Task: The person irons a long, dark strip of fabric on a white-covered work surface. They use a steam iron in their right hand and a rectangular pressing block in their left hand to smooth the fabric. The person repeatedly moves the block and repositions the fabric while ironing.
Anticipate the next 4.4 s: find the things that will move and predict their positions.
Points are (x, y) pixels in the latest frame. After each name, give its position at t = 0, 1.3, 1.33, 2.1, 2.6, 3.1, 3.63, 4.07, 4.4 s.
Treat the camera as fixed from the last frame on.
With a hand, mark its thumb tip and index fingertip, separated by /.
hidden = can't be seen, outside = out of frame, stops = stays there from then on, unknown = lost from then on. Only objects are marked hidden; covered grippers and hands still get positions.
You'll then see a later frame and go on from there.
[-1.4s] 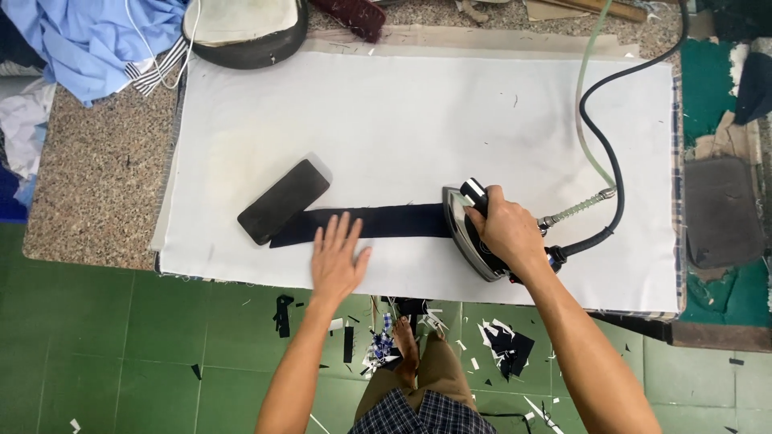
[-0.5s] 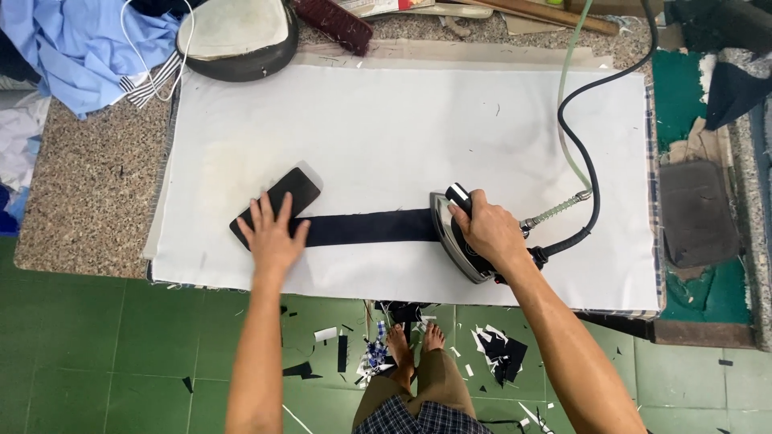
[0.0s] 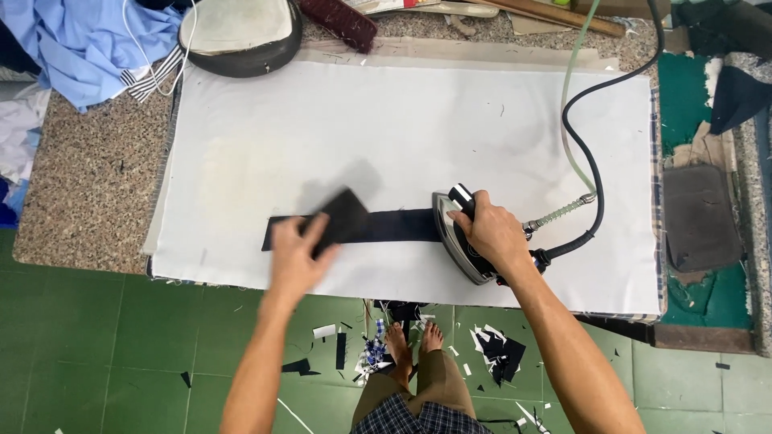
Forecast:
black and silver steam iron: (473, 237) (471, 237) (471, 236) (473, 237) (460, 221) (464, 206) (471, 195) (556, 194) (573, 196)
dark rectangular pressing block: (328, 224) (322, 234) (322, 234) (321, 234) (321, 234) (363, 264) (443, 263) (444, 220) (443, 221)
left hand: (336, 250)/(326, 217) (341, 241)/(321, 224) (341, 240)/(321, 224) (341, 239)/(321, 222) (343, 238)/(320, 220) (381, 277)/(358, 254) (454, 282)/(456, 252) (450, 241)/(461, 217) (449, 242)/(458, 218)
right hand: (453, 214)/(476, 211) (453, 216)/(475, 210) (453, 216)/(475, 210) (450, 216)/(473, 212) (433, 233)/(438, 215) (433, 208)/(441, 196) (441, 198)/(454, 189) (541, 181)/(553, 172) (589, 221)/(598, 182)

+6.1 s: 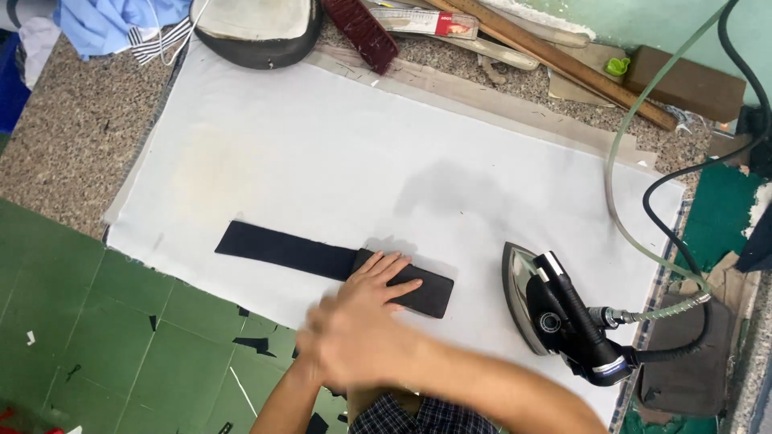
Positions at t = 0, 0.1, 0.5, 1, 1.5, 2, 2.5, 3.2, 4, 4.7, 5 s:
black and silver steam iron: (556, 309) (556, 309) (556, 309) (556, 309) (556, 309) (556, 309) (556, 309) (556, 309) (556, 309) (446, 282) (442, 276)
dark rectangular pressing block: (403, 283) (404, 285) (399, 268) (363, 184) stops
long dark navy fabric strip: (323, 259) (323, 259) (323, 259) (323, 259) (319, 257) (318, 254) (412, 324) (394, 327) (312, 248) stops
left hand: (362, 290)/(398, 266) (405, 306)/(422, 283) (402, 291)/(416, 265) (388, 273)/(386, 263) (397, 303)/(395, 280) (398, 300)/(396, 278) (400, 344)/(392, 284) (371, 315)/(378, 315) (402, 315)/(394, 289) (399, 339)/(394, 302) (400, 337)/(397, 298)
right hand: (307, 345)/(322, 316) (301, 418)/(327, 390) (419, 401)/(414, 390) (438, 396)/(434, 385) (449, 354)/(449, 339) (458, 335)/(459, 322) (429, 341)/(443, 305) (421, 345)/(435, 312) (597, 373)/(590, 317) (420, 284)/(433, 251) (402, 282)/(421, 257)

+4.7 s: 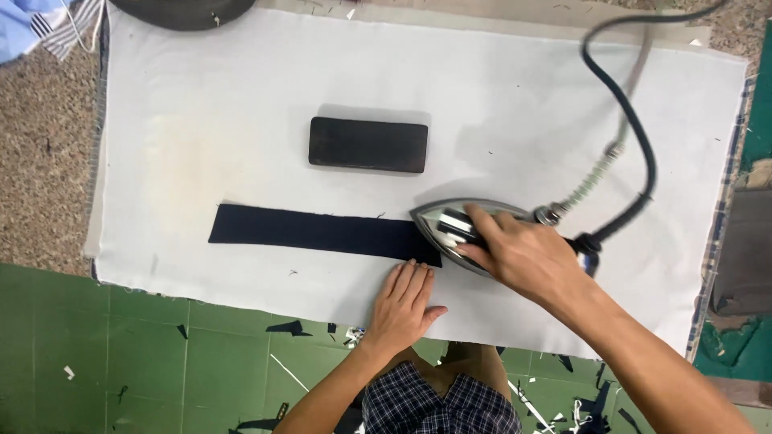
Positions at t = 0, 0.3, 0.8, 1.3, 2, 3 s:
black and silver steam iron: (489, 236) (482, 230) (481, 242) (483, 249) (487, 255) (576, 277)
left hand: (449, 308)/(434, 271) (449, 306)/(436, 266) (448, 306)/(437, 266) (441, 316)/(432, 285) (407, 325)/(402, 306) (429, 301)/(424, 282)
right hand: (465, 248)/(471, 206) (443, 249)/(457, 215) (446, 251)/(463, 226) (443, 253)/(465, 230) (454, 263)/(478, 232) (587, 260)/(611, 237)

